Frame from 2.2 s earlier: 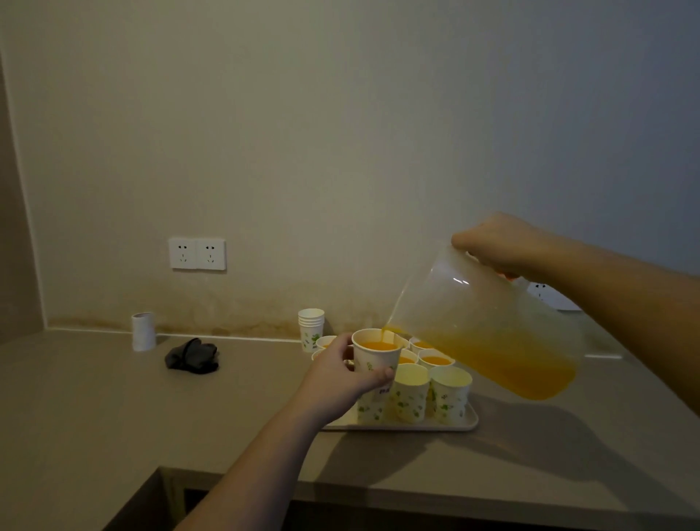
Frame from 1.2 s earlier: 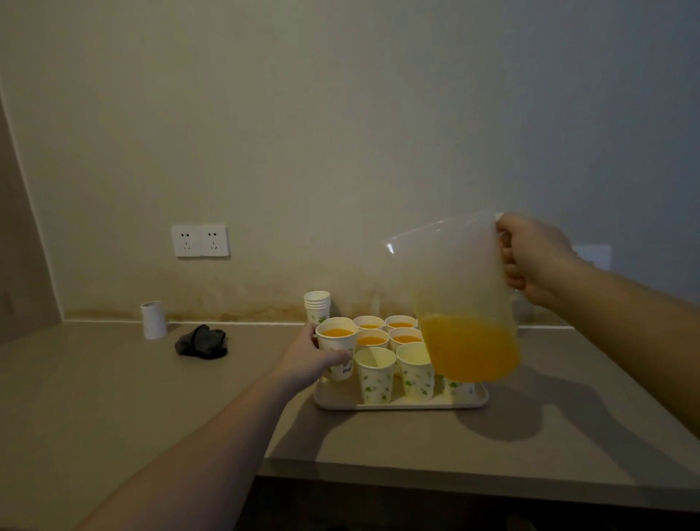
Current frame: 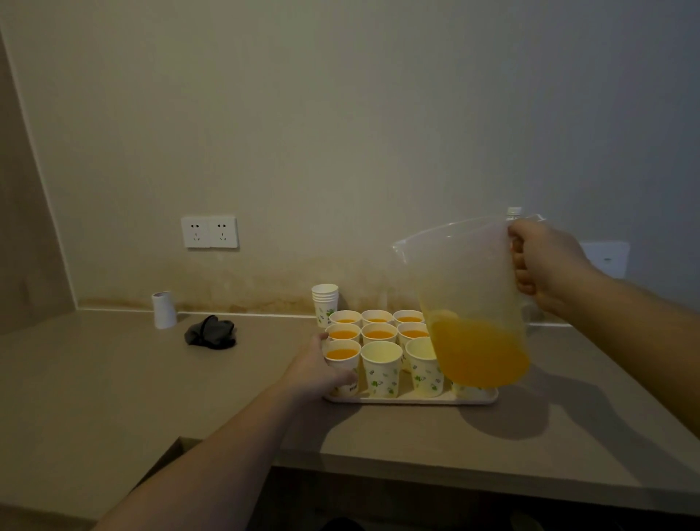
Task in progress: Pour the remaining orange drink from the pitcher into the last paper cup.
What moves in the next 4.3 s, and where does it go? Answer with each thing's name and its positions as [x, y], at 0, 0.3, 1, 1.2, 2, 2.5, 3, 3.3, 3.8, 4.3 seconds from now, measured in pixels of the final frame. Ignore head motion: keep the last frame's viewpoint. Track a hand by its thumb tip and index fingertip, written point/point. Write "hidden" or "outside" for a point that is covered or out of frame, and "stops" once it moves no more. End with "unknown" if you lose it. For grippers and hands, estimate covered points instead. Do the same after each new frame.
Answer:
clear plastic pitcher: [468, 301] [468, 301] [480, 298] [480, 300] [487, 310] [500, 313] [511, 309] [514, 308] [518, 305] [524, 301]
leaf-patterned paper cup: [382, 370] [382, 370] [392, 358] [390, 348] [385, 321] [390, 313] [394, 322] [396, 326] [398, 329] [403, 329]
left hand: [358, 377]/[329, 333] [379, 364]/[364, 328] [393, 351]/[387, 348] [391, 341]/[385, 341] [400, 309]/[370, 278] [406, 303]/[377, 268] [412, 308]/[382, 277] [417, 315]/[386, 281] [420, 319]/[390, 283] [427, 323]/[394, 282]
right hand: [510, 231]/[520, 246] [511, 230]/[520, 245] [523, 227]/[529, 243] [521, 230]/[528, 245] [514, 231]/[524, 248] [508, 229]/[506, 243] [502, 226]/[510, 238] [494, 224]/[511, 240] [487, 226]/[502, 240] [494, 215]/[510, 230]

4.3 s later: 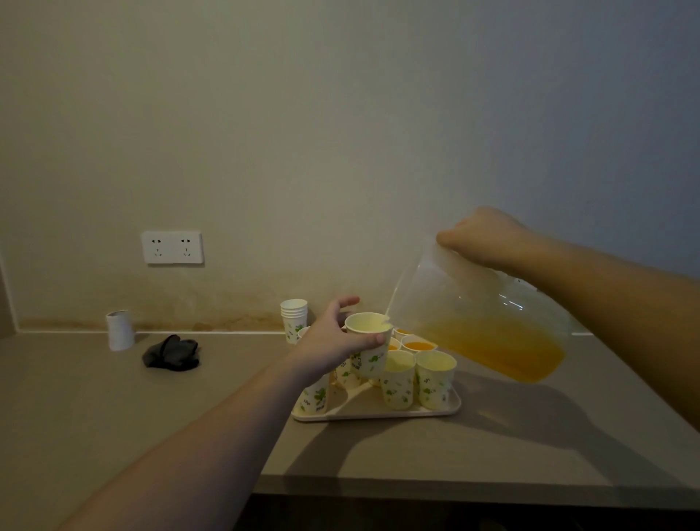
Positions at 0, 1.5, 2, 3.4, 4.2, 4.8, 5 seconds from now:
right hand: [450, 234]/[464, 248] [444, 239]/[463, 253] [445, 239]/[462, 253] [442, 231]/[448, 245] [439, 236]/[456, 251] stops

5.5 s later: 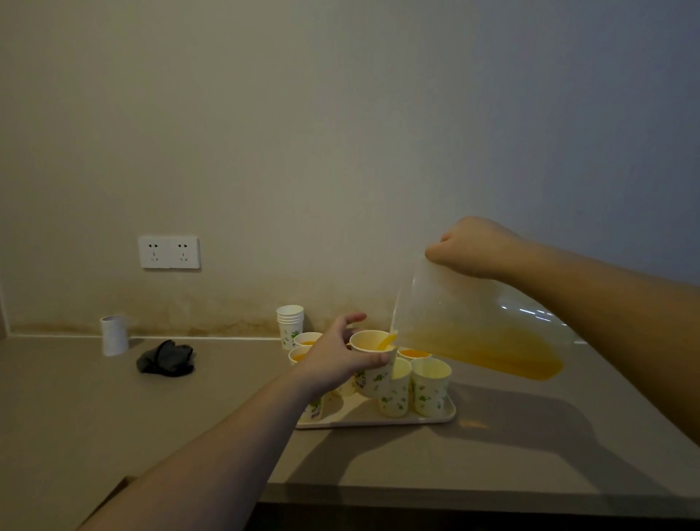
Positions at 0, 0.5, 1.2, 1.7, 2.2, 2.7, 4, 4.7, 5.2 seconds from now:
clear plastic pitcher: [481, 317] [480, 316] [478, 317] [478, 321] [469, 330] [450, 338] [449, 343] [451, 340] [474, 353]
leaf-patterned paper cup: [373, 363] [372, 364] [370, 366] [369, 366] [367, 364] [356, 369] [349, 391] [354, 404] [354, 404]
left hand: [391, 357]/[365, 313] [392, 359]/[366, 314] [389, 361]/[364, 316] [390, 360]/[365, 315] [385, 353]/[360, 312] [372, 361]/[351, 319] [367, 382]/[349, 347] [380, 382]/[360, 336] [409, 382]/[380, 350]
right hand: [435, 247]/[456, 262] [433, 248]/[454, 263] [431, 249]/[450, 264] [434, 250]/[452, 265] [447, 254]/[459, 269] [447, 263]/[461, 272] [452, 273]/[455, 276] [459, 266]/[455, 276] [470, 277]/[472, 293]

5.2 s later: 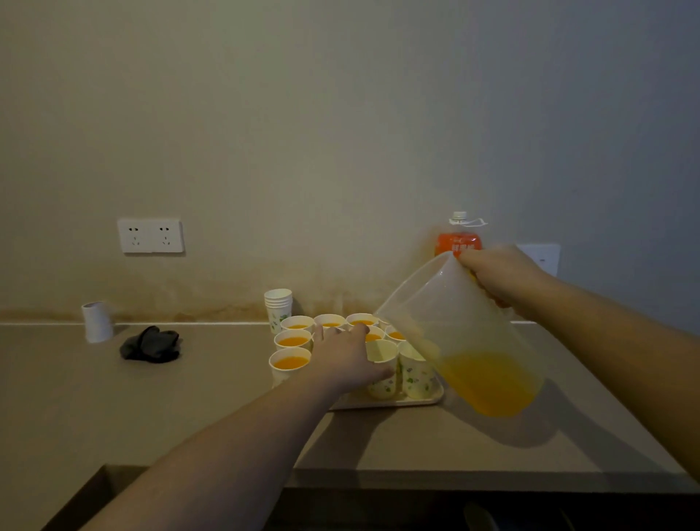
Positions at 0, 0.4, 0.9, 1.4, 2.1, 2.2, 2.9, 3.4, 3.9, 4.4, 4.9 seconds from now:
clear plastic pitcher: [462, 334] [465, 335] [476, 329] [482, 321] [490, 318] stops
leaf-patterned paper cup: [381, 370] [380, 368] [373, 354] [381, 350] [392, 359] stops
left hand: [396, 364]/[367, 333] [400, 353]/[365, 319] [392, 350]/[362, 305] [404, 343]/[375, 298] [408, 352]/[382, 304] [408, 353]/[382, 305] [407, 358]/[382, 306] [408, 359]/[382, 307] [406, 360]/[381, 308] [407, 363]/[382, 309] [406, 366]/[382, 310]
right hand: [458, 255]/[460, 273] [461, 256]/[465, 272] [449, 249]/[454, 263] [454, 243]/[453, 254] [447, 249]/[463, 264] [446, 248]/[462, 263] [442, 251]/[455, 266] [442, 251]/[459, 267] [445, 245]/[465, 260] [440, 246]/[452, 258] [439, 248]/[458, 266]

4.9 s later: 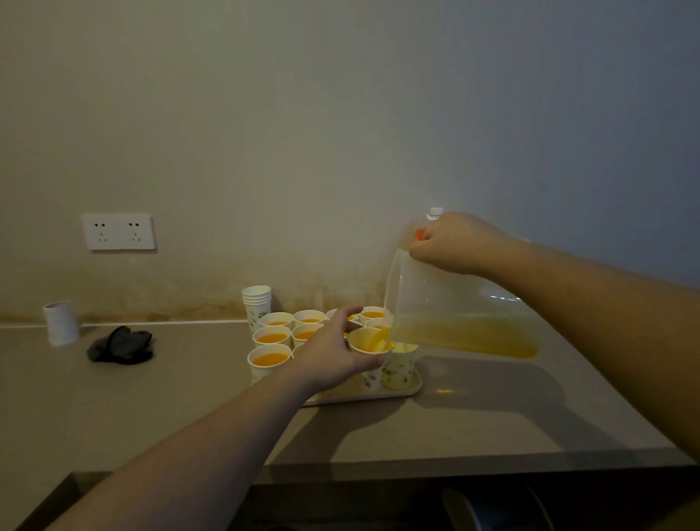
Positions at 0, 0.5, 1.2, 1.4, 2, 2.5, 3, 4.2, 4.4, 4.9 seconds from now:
clear plastic pitcher: [466, 305] [466, 305] [466, 304] [465, 305] [465, 304] [464, 306] [463, 307] [447, 315] stops
leaf-patterned paper cup: [371, 357] [371, 357] [371, 357] [370, 358] [370, 358] [369, 359] [369, 360] [357, 361] [358, 364] [356, 367]
left hand: [385, 359]/[361, 305] [386, 360]/[364, 305] [388, 360]/[364, 304] [387, 360]/[362, 304] [385, 359]/[362, 306] [386, 358]/[362, 307] [385, 359]/[361, 308] [370, 352]/[354, 311] [373, 354]/[355, 314] [373, 358]/[352, 320]
right hand: [416, 243]/[434, 260] [415, 243]/[429, 256] [416, 241]/[435, 256] [415, 242]/[433, 258] [415, 242]/[436, 258] [415, 244]/[433, 260] [415, 246]/[430, 261] [445, 243]/[450, 256] stops

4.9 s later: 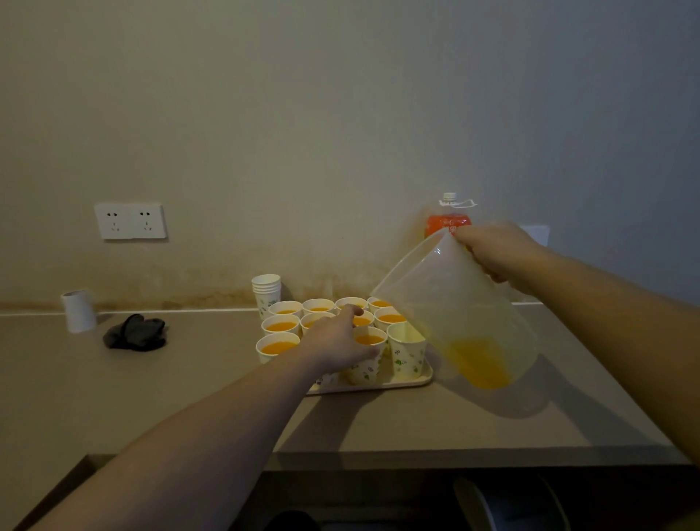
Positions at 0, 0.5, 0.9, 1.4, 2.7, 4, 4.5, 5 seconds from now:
clear plastic pitcher: [457, 308] [461, 308] [475, 312] [496, 323] [516, 298] [532, 291] stops
leaf-patterned paper cup: [365, 356] [365, 356] [366, 373] [366, 373] [366, 373] [366, 373] hidden hidden
leaf-patterned paper cup: [408, 350] [408, 350] [408, 350] [413, 349] [414, 330] [427, 337] stops
left hand: [382, 347]/[361, 309] [388, 349]/[364, 305] [415, 346]/[391, 308] [435, 340]/[394, 311] [430, 330]/[406, 289] [444, 338]/[414, 285] stops
right hand: [455, 231]/[460, 246] [457, 232]/[462, 246] [465, 237]/[475, 252] [479, 244]/[492, 264] [472, 226]/[490, 240] [473, 231]/[496, 244] [467, 234]/[489, 240] [466, 234]/[489, 241]

